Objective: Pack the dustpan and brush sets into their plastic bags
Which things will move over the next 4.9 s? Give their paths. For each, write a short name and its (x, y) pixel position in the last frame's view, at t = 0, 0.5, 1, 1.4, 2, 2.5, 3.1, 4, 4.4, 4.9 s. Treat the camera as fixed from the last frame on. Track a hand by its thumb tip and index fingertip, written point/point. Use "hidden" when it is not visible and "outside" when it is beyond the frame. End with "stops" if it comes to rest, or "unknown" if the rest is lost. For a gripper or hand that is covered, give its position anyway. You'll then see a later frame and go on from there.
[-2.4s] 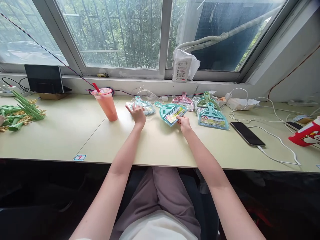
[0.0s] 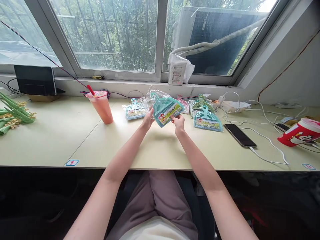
clear plastic bag: (158, 102) (160, 105) (162, 101) (160, 102) (169, 105) (168, 107) (168, 107) (167, 108) (168, 109) (169, 111)
left hand: (155, 108)/(155, 105) (161, 113)/(161, 110) (158, 110)/(162, 110) (152, 108)/(157, 108) (167, 116)/(169, 112) (166, 118)/(164, 112) (168, 121)/(166, 112) (165, 120)/(165, 114) (168, 123)/(173, 119) (166, 117)/(167, 115)
right hand: (171, 115)/(172, 115) (171, 115)/(176, 113) (171, 112)/(178, 110) (171, 114)/(177, 112) (177, 114)/(183, 112) (176, 114)/(179, 113) (177, 111)/(177, 111) (171, 114)/(172, 112) stops

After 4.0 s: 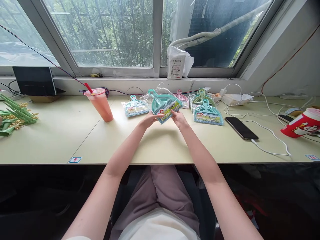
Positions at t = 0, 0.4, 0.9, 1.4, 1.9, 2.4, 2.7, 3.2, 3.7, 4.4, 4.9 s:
teal dustpan and brush set: (166, 106) (167, 104) (168, 104) (163, 104) (158, 107) (162, 109) (161, 109) (165, 106) (156, 109) (133, 104) (134, 105)
clear plastic bag: (166, 103) (167, 104) (168, 105) (163, 106) (158, 109) (162, 110) (161, 110) (165, 107) (156, 110) (134, 104) (134, 106)
left hand: (164, 116)/(164, 109) (167, 118)/(172, 115) (165, 113)/(166, 110) (159, 113)/(159, 111) (150, 113)/(151, 111) (157, 119)/(158, 116) (156, 119)/(156, 115) unknown
right hand: (170, 109)/(172, 107) (171, 108)/(174, 107) (171, 108)/(173, 107) (172, 107)/(172, 107) (171, 110)/(170, 106) (174, 106)/(175, 109) (174, 109)/(176, 101) (177, 110)/(177, 106) (168, 114)/(170, 111) (145, 106)/(146, 104) (145, 107)/(144, 102)

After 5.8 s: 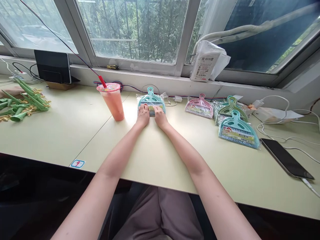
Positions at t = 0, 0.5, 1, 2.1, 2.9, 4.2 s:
pink dustpan: (200, 107) (200, 107) (200, 107) (187, 128) (173, 112) (194, 111)
pink brush with white bristles: (200, 105) (200, 105) (200, 105) (187, 126) (173, 112) (195, 111)
colorful paper label card: (199, 110) (199, 110) (199, 110) (186, 132) (179, 120) (204, 115)
clear plastic bag: (200, 108) (200, 108) (200, 108) (188, 130) (174, 112) (163, 109)
left hand: (149, 111)/(150, 110) (151, 115)/(154, 108) (150, 115)/(154, 108) (171, 117)/(171, 117) (166, 116)/(165, 110) (154, 108)/(156, 108)
right hand: (158, 113)/(152, 107) (162, 115)/(156, 109) (185, 111)/(193, 106) unknown

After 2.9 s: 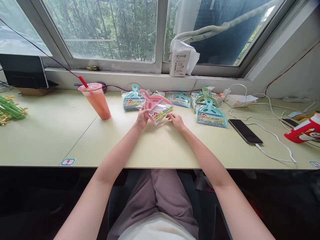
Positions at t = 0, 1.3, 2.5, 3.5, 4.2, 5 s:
pink dustpan: (157, 107) (176, 104) (167, 109) (163, 114) (155, 124) hidden
pink brush with white bristles: (157, 107) (176, 104) (168, 110) (167, 115) (179, 120) (182, 129)
colorful paper label card: (162, 113) (183, 107) (176, 110) (188, 121) stops
clear plastic bag: (157, 107) (147, 104) (124, 97) stops
left hand: (149, 110)/(148, 105) (139, 104)/(141, 105) (161, 112)/(162, 110) (165, 113)/(164, 108) (149, 114)/(146, 118) unknown
right hand: (167, 115)/(166, 117) (185, 109)/(186, 109) (176, 112)/(178, 112) (167, 110)/(169, 112) (179, 113)/(182, 115) (183, 120)/(183, 120)

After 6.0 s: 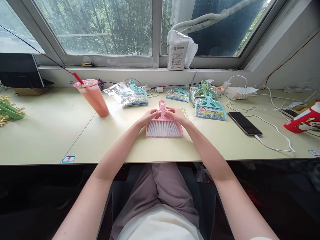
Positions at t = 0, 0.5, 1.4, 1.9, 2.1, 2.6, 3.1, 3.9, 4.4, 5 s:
pink dustpan: (163, 124) (163, 127) (154, 110) (154, 110) (154, 109) (162, 110) (159, 107) (163, 105) stops
pink brush with white bristles: (163, 122) (163, 125) (154, 110) (154, 110) (154, 109) (161, 109) (159, 106) (163, 103) stops
colorful paper label card: (185, 114) (185, 114) (181, 119) (171, 117) (170, 109) (167, 115) (164, 111) (168, 108) stops
clear plastic bag: (120, 93) (120, 93) (120, 93) (120, 93) (120, 93) (120, 93) (120, 93) (121, 92) (132, 93) (132, 100)
left hand: (163, 113)/(162, 115) (164, 114)/(162, 116) (152, 109)/(149, 105) unknown
right hand: (164, 112)/(163, 109) (163, 115)/(163, 113) (177, 116)/(177, 108) (172, 113)/(173, 110) (172, 106)/(174, 105) (170, 110)/(174, 110) (169, 109)/(174, 106) (167, 110)/(168, 109) (170, 110)/(170, 108) (170, 110)/(170, 108)

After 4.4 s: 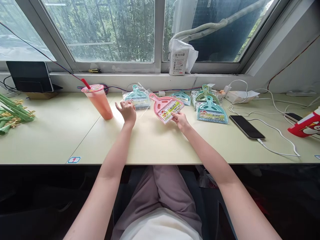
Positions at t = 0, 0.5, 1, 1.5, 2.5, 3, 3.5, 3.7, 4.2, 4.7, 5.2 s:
pink dustpan: (167, 107) (166, 109) (162, 115) (164, 116) (162, 109) (167, 106) (163, 108) (166, 106) (166, 105) (167, 103) (170, 104)
pink brush with white bristles: (166, 107) (166, 108) (162, 114) (163, 116) (162, 109) (166, 105) (163, 107) (165, 105) (165, 104) (166, 102) (169, 103)
colorful paper label card: (171, 111) (171, 112) (167, 115) (169, 117) (168, 112) (170, 109) (167, 111) (169, 110) (170, 109) stops
clear plastic bag: (135, 97) (135, 104) (135, 103) (134, 103) (142, 97) (150, 94) (156, 97) (158, 97) (159, 100) (165, 99) (169, 104)
left hand: (133, 106)/(137, 106) (147, 117)/(148, 116) (141, 115)/(143, 108) (130, 107)/(124, 99) (139, 100)/(126, 97) (153, 108)/(151, 101) (155, 108)/(154, 100) (161, 112)/(162, 104) (154, 104)/(157, 100) (163, 110)/(165, 105) (171, 117)/(171, 112)

